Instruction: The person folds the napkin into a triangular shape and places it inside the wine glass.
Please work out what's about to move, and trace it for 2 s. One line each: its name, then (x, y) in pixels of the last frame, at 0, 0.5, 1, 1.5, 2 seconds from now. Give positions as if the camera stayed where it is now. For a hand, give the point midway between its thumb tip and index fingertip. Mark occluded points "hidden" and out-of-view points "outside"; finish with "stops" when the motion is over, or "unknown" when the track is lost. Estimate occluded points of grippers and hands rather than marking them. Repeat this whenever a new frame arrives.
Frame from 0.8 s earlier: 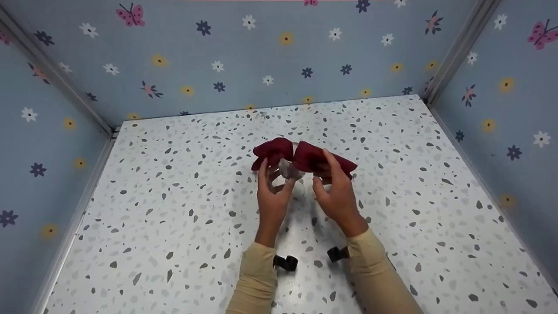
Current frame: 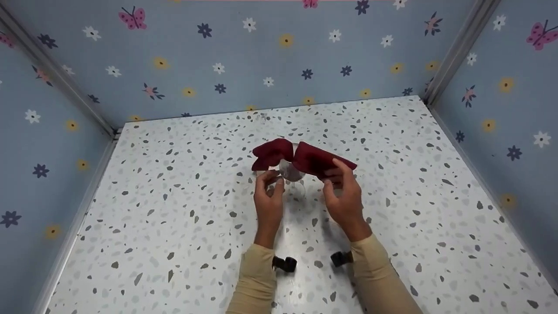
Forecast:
left hand: (273, 171) (272, 173) (273, 174) (277, 181) (274, 186)
right hand: (323, 167) (321, 179) (323, 181) (329, 184) (330, 185)

